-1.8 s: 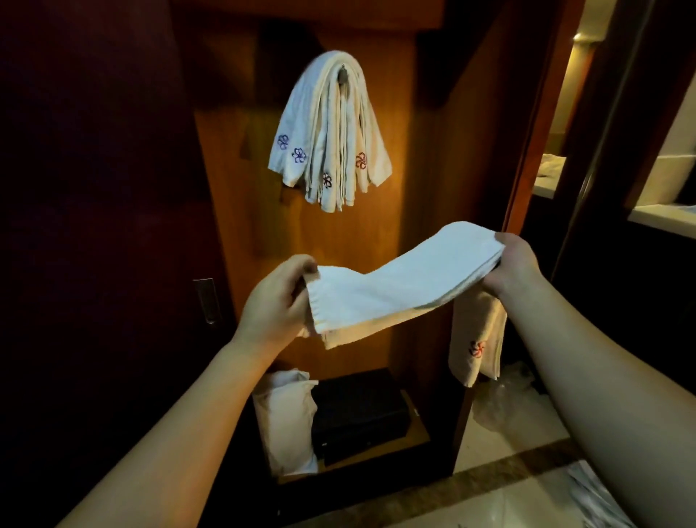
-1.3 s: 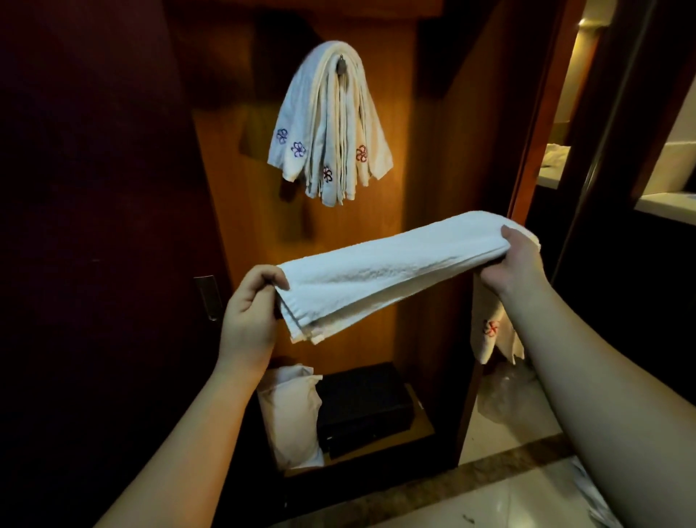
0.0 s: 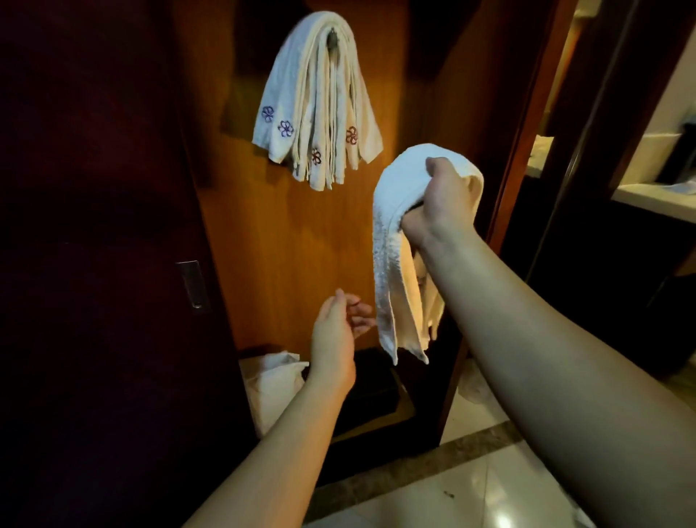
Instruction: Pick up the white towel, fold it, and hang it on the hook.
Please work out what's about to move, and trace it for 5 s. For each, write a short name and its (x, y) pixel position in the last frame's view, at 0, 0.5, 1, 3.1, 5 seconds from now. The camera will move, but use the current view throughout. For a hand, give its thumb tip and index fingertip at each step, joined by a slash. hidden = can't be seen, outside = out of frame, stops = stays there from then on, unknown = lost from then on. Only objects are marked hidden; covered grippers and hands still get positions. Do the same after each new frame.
white towel with red flower emblem: (411, 180) (375, 142) (355, 161) (309, 4) (312, 21)
left hand: (341, 292)/(360, 300) (361, 216)/(380, 207) (300, 164)/(317, 157) (229, 46)/(228, 19) (305, 185)/(299, 190)
right hand: (416, 163)/(414, 170) (393, 114)/(380, 132) (414, 164)/(408, 169) outside/(342, 16) (391, 179)/(393, 189)

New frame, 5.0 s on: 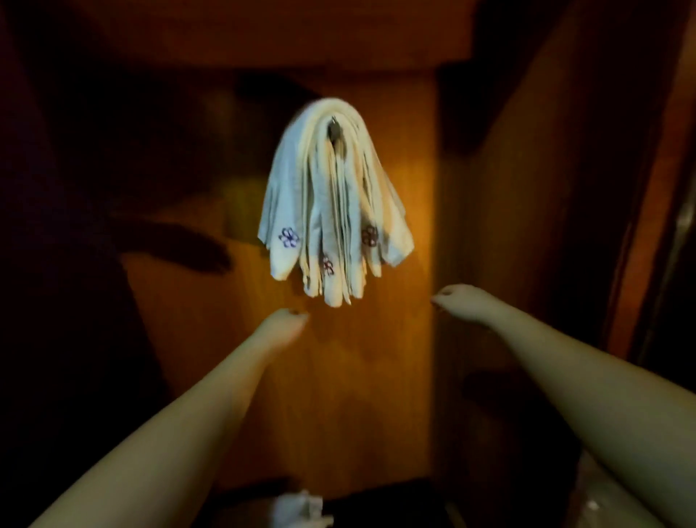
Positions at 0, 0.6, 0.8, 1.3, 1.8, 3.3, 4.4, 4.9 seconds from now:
left hand: (308, 313)/(302, 316) outside outside outside outside outside outside outside
right hand: (430, 296)/(434, 306) outside outside outside outside outside outside outside

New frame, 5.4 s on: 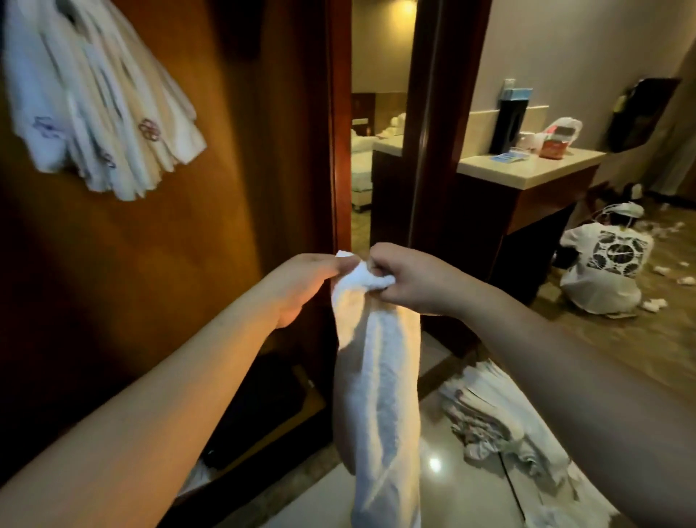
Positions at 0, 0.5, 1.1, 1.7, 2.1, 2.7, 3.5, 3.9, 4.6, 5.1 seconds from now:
white towel with red flower emblem: (378, 397) (157, 522) outside outside outside outside outside outside outside outside
left hand: (361, 260)/(364, 272) (109, 323)/(129, 334) outside outside outside outside outside outside outside outside
right hand: (374, 294)/(377, 284) (122, 390)/(117, 337) (75, 513)/(97, 505) (112, 450)/(155, 439) outside outside outside outside outside outside

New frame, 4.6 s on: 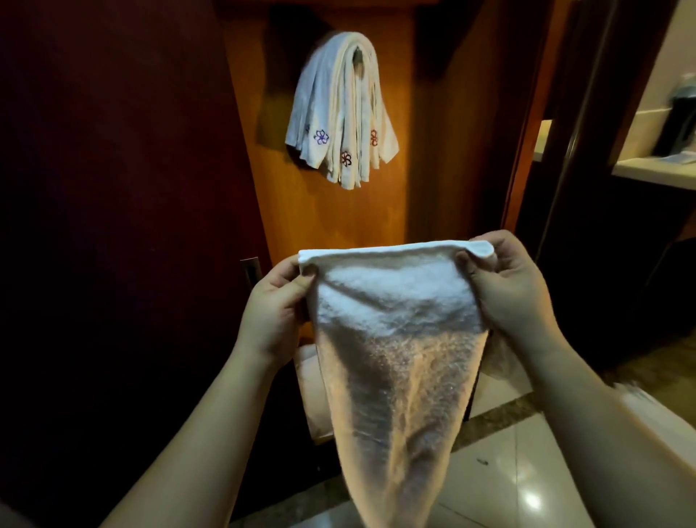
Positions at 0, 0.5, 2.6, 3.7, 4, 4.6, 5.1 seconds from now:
white towel with red flower emblem: (397, 381) (405, 406) (374, 372) (373, 329) (374, 317) (391, 351) (397, 248)
left hand: (316, 270)/(330, 260) (339, 295)/(347, 291) (296, 230)/(345, 246) (358, 190)/(358, 186) (348, 163)/(349, 169) (330, 181)/(320, 191) (331, 273)/(338, 289)
right hand: (463, 245)/(464, 246) (449, 271)/(449, 272) (362, 243)/(368, 235) (389, 300)/(377, 287) (378, 336)/(369, 319) (417, 341)/(375, 328) (410, 244)/(402, 235)

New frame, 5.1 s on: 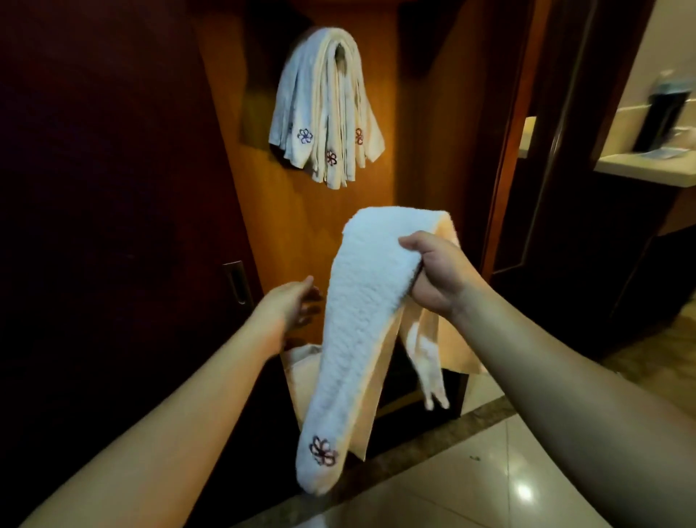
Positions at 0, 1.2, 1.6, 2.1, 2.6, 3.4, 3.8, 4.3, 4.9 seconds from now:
white towel with red flower emblem: (381, 250) (380, 221) (369, 261) (384, 276) (420, 238) (401, 157) (438, 143) (361, 87) (334, 20)
left hand: (314, 277)/(322, 293) (230, 342)/(223, 335) (227, 358)/(221, 341) (225, 369)/(226, 362) (298, 387)/(291, 370) (407, 228)/(412, 225) (360, 192)/(362, 191) (306, 104)/(329, 111) outside/(307, 29)
right hand: (394, 246)/(386, 237) (437, 191)/(457, 194) (438, 226)/(450, 227) (446, 248)/(462, 250) (445, 210)/(451, 217) (391, 140)/(387, 143) (445, 122)/(448, 129) (422, 91)/(420, 94) (390, 5)/(383, 23)

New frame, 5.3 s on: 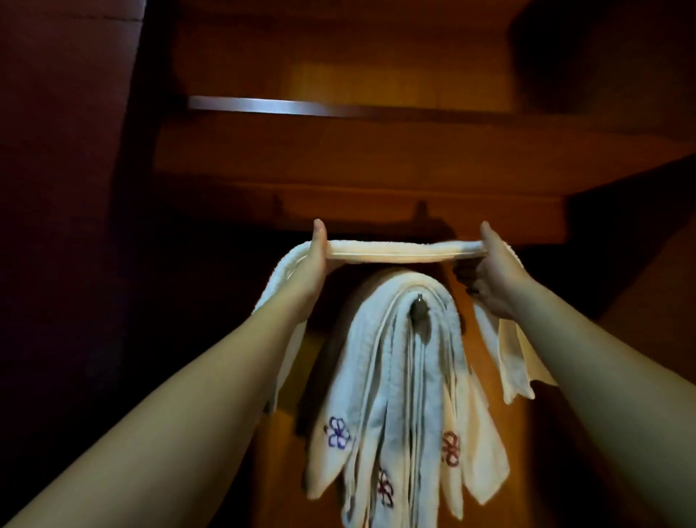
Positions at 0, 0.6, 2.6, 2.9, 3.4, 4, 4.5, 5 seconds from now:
white towel with red flower emblem: (397, 251) (390, 262) (332, 342) hidden hidden hidden hidden hidden
left hand: (323, 223)/(353, 252) (323, 241)/(343, 261) outside outside unknown
right hand: (479, 223)/(456, 252) (452, 239)/(431, 252) outside unknown

